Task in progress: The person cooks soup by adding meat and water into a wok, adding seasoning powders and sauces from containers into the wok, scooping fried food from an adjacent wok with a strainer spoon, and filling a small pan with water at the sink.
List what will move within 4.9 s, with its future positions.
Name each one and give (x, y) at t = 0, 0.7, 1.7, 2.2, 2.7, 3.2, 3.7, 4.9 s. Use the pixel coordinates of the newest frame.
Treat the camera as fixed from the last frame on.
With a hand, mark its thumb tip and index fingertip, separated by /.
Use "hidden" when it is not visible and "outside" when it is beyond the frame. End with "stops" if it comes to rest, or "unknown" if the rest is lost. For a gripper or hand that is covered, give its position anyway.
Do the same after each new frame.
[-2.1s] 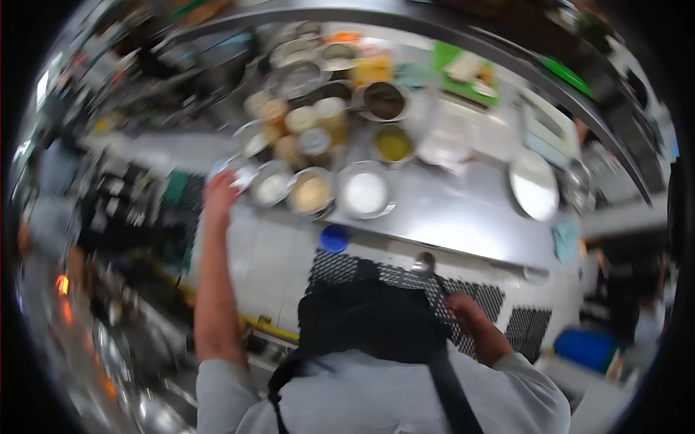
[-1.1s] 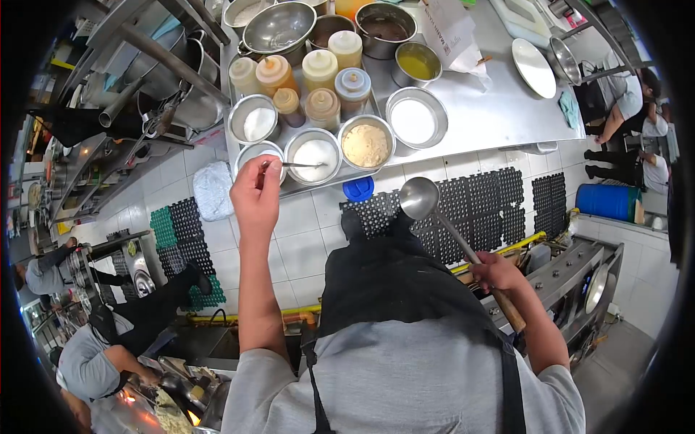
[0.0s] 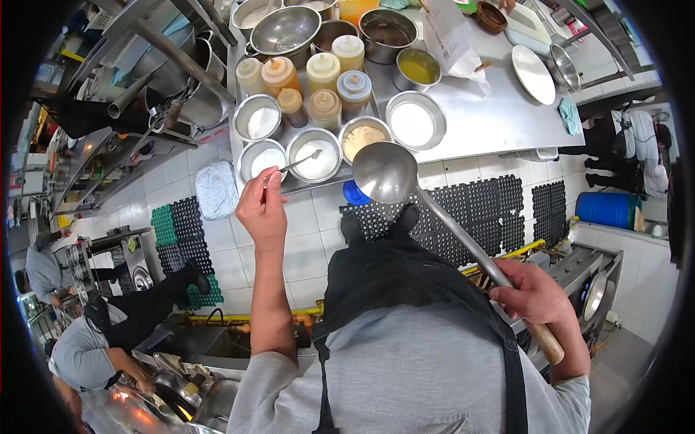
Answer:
steel ladle with wooden handle: (456, 231) (444, 214) (453, 204) (433, 207) (499, 187) (502, 202) (497, 199) (490, 194)
small metal spoon: (298, 163) (271, 171) (290, 166) (255, 165) (361, 147) (359, 137) (355, 145) (356, 146)
left hand: (276, 177)/(274, 169) (231, 192)/(236, 185) (257, 172)/(261, 171) (229, 185)/(227, 177) (346, 156)/(345, 148) (342, 145)/(342, 137) (332, 149)/(332, 145) (330, 148)/(330, 145)
right hand: (494, 298)/(483, 275) (481, 280)/(469, 261) (493, 272)/(478, 252) (474, 261)/(456, 246) (525, 252)/(510, 230) (523, 266)/(511, 244) (520, 263)/(508, 243) (515, 253)/(500, 234)

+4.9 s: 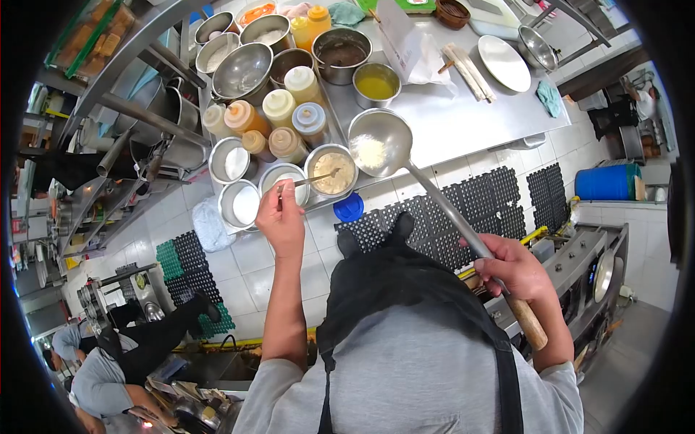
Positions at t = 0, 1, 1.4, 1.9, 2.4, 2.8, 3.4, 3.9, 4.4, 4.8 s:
steel ladle with wooden handle: (447, 209) (432, 217) (461, 220) (498, 235) (566, 243) (581, 271) (617, 311) (606, 290) (608, 283) (613, 285)
dark sauce squeeze bottle with pale blue cap: (311, 122) (311, 122) (311, 122) (316, 126) (420, 93) (526, 177) (595, 186) (599, 187) (623, 213) (628, 235)
left hand: (289, 186)/(290, 182) (284, 181)/(284, 177) (314, 131)/(292, 88) (333, 139)/(326, 105) (476, 133)/(442, 106) (537, 205)/(545, 173) (600, 202)/(605, 192) (605, 203)/(607, 191) (625, 226)/(627, 219) (629, 238)/(631, 237)
right hand: (479, 267)/(464, 248) (469, 272)/(454, 256) (485, 276)/(470, 256) (505, 276)/(491, 260) (561, 266)/(557, 265) (576, 283)/(572, 273) (616, 307)/(613, 308) (603, 287)/(602, 294) (608, 279)/(607, 278) (611, 280)/(609, 285)

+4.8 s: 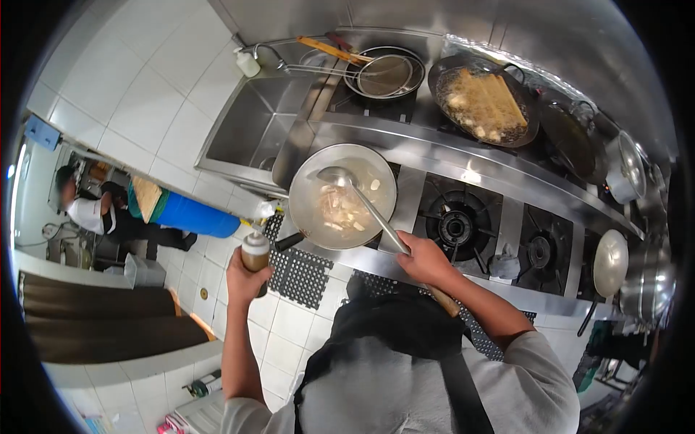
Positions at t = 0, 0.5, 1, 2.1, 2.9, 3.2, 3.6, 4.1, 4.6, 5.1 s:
steel ladle with wooden handle: (379, 219) (356, 236) (351, 239) (374, 237) (396, 222) (393, 211) (394, 221) (391, 201) (391, 211) (409, 213)
dark sauce squeeze bottle with pale blue cap: (255, 256) (277, 203) (274, 197) (281, 203) (312, 243) (327, 277) (364, 358) (386, 399) (382, 381) outside
left hand: (269, 269)/(251, 252) (271, 210)/(276, 198) (266, 209)/(271, 191) (273, 212)/(280, 195) (326, 251)/(306, 236) (345, 277)/(322, 267) (384, 358)/(359, 349) (404, 396)/(380, 395) (399, 378)/(372, 375) outside
right hand: (400, 256)/(399, 239) (355, 259)/(352, 253) (352, 257)/(346, 254) (377, 254)/(370, 249) (414, 241)/(413, 229) (405, 231)/(404, 221) (399, 226)/(391, 229) (407, 222)/(400, 203) (412, 230)/(411, 213) (405, 344)/(387, 342)

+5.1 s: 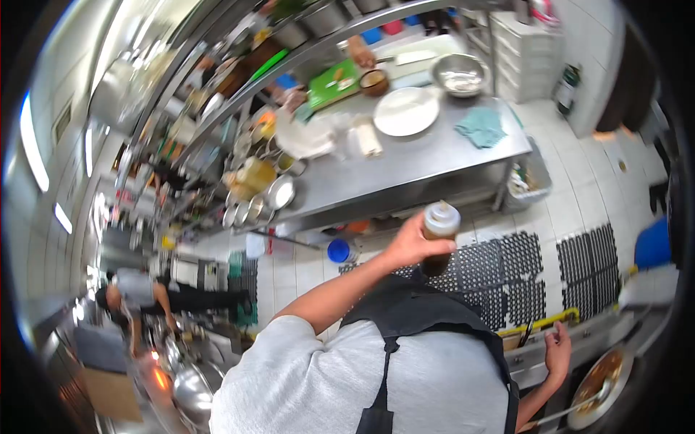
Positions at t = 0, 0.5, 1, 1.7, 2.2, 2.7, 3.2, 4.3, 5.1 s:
dark sauce squeeze bottle with pale blue cap: (439, 234) (237, 170) (254, 183) stops
squeeze bottle with tan cap: hidden hidden (228, 188) (209, 177) (290, 215) (524, 351) (578, 390) (602, 365) (357, 184)
left hand: (454, 247)/(452, 218) (241, 172)/(228, 166) (236, 186)/(223, 176) (210, 179)/(204, 167) (285, 226)/(295, 196) (397, 288)/(415, 283) (460, 304)/(467, 295) (435, 274)/(440, 262) (333, 197)/(340, 165)
right hand: (549, 334)/(559, 322) (438, 272)/(454, 256) (362, 260)/(379, 248) (328, 239)/(342, 228) (288, 235)/(302, 211) (505, 347)/(522, 358) (582, 382)/(582, 385) (605, 367)/(603, 360) (346, 197)/(362, 176)

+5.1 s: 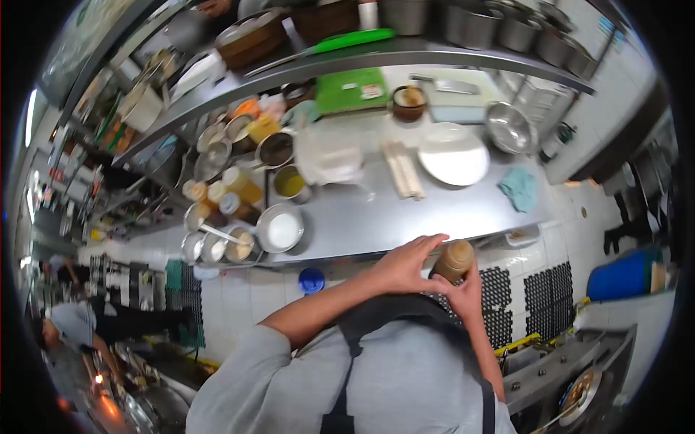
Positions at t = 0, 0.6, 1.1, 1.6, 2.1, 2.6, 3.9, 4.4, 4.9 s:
squeeze bottle with tan cap: (453, 263) (176, 204) hidden hidden hidden hidden hidden hidden hidden
left hand: (442, 287)/(447, 239) (191, 202)/(166, 195) (217, 216)/(205, 199) (413, 230)/(423, 209) (499, 334)/(509, 335) (510, 370)/(513, 372) (572, 284)/(567, 284) (597, 282)/(594, 281) (602, 292)/(600, 290)
right hand: (439, 277)/(457, 252) (373, 252)/(378, 237) (415, 271)/(422, 261) (453, 317)/(460, 311) (473, 396)/(475, 397) outside (580, 431)/(575, 432) (610, 395)/(607, 396) unknown

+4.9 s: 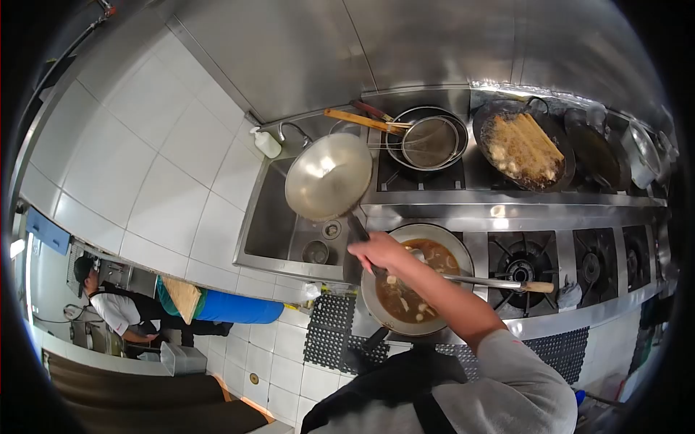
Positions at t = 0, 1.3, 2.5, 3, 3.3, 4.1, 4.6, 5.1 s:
small empty wok pan with black handle: (329, 177) (285, 212) (287, 166) (292, 162) (311, 178) (309, 178) (283, 169) (274, 168)
small steel bowl: (316, 253) (316, 253) (316, 253) (318, 222) (320, 204) (313, 224) (289, 244) (289, 244)
left hand: (333, 397)/(331, 393) (253, 229)/(256, 229) (286, 160)/(290, 160) (314, 239)/(313, 244) (320, 213)/(318, 217) (310, 236)/(309, 239) (303, 216)/(307, 218) (287, 172)/(298, 173)
right hand: (352, 250)/(363, 258) (275, 289)/(282, 291) (272, 221)/(279, 224) (274, 213)/(280, 215) (286, 231)/(293, 235) (284, 232)/(290, 235) (266, 228)/(271, 232) (259, 230)/(266, 235)

